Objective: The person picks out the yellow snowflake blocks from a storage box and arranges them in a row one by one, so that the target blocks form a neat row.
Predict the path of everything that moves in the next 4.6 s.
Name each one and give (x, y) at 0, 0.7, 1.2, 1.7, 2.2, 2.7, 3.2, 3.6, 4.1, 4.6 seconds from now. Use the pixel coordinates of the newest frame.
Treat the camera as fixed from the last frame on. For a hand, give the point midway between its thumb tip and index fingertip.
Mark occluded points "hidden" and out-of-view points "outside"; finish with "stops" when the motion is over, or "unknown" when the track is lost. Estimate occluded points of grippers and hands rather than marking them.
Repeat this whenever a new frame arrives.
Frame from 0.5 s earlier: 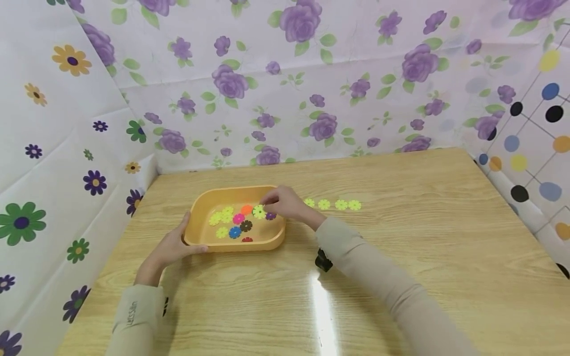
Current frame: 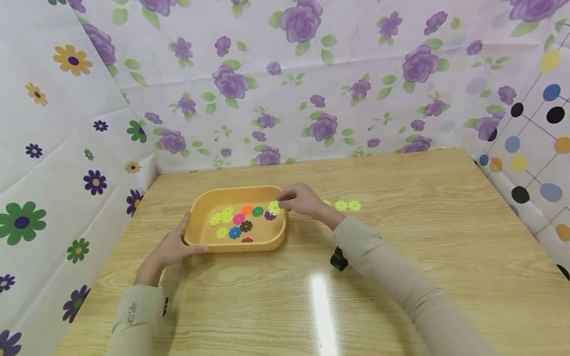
yellow snowflake block: (274, 208) (302, 203) (327, 198) (348, 197) (364, 199) (371, 205) stops
right hand: (274, 202) (301, 198) (325, 193) (346, 192) (361, 193) (367, 198) (368, 188) (344, 182) (302, 195) (264, 208)

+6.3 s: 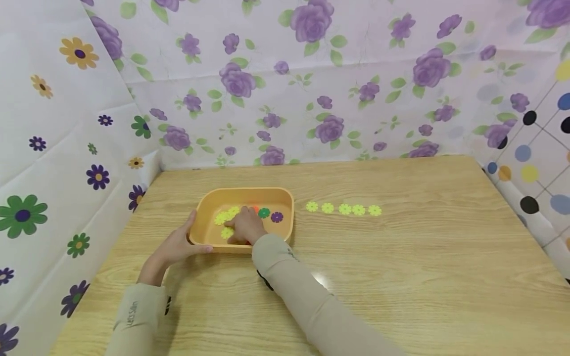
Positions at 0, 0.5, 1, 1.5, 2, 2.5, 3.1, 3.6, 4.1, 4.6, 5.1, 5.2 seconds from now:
yellow snowflake block: (226, 233) (226, 233) (230, 231) (226, 229) (241, 226) (248, 222) (261, 216) (272, 219) (295, 222) (322, 219) (355, 214) (361, 212)
right hand: (224, 231) (225, 232) (231, 228) (225, 223) (240, 220) (246, 216) (260, 209) (270, 211) (292, 214) (319, 212) (350, 208) (357, 206)

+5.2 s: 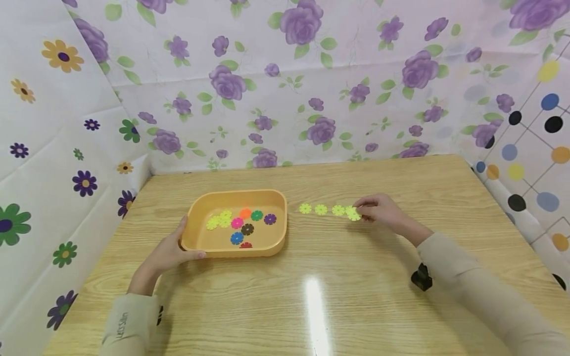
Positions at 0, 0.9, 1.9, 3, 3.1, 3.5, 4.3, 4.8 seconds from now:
yellow snowflake block: (354, 214) (384, 209) stops
right hand: (350, 207) (379, 202) (362, 192) (278, 199) (270, 200) (240, 206) (216, 215) (219, 222)

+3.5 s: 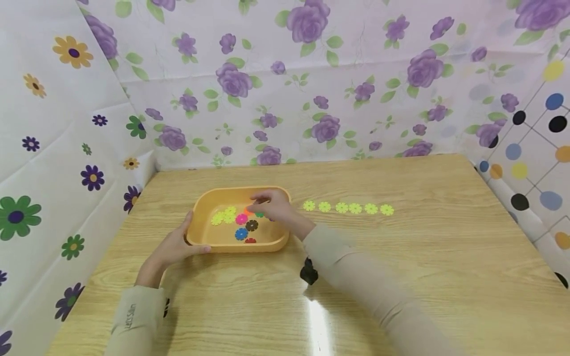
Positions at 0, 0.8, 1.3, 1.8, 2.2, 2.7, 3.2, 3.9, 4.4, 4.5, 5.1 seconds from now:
yellow snowflake block: (231, 211) (231, 211) (232, 213) (232, 215) hidden hidden hidden (227, 221) (228, 222) (229, 221) (236, 218)
right hand: (246, 203) (221, 212) (224, 219) (232, 217) (233, 219) (228, 221) (231, 221) (228, 217) (231, 218) (232, 217) (238, 214)

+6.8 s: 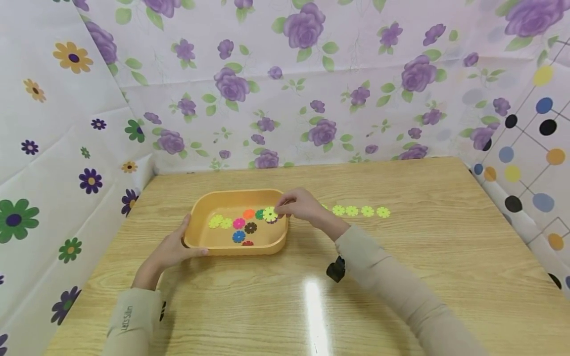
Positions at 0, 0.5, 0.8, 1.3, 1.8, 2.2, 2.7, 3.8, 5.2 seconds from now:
yellow snowflake block: (270, 214) (295, 215) (306, 217) (329, 222) (358, 221) (376, 217) (395, 211) stops
right hand: (272, 210) (295, 210) (306, 213) (329, 217) (356, 217) (375, 213) (394, 207) (386, 202) (303, 201)

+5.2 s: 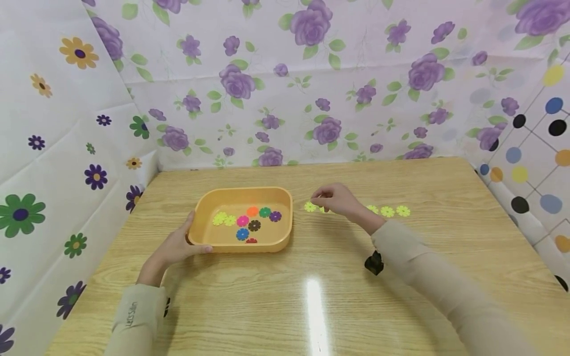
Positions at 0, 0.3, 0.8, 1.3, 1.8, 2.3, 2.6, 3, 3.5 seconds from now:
right hand: (307, 200) (293, 201) (269, 202) (244, 203) (225, 207) (225, 216) (228, 219) (229, 223) (232, 222)

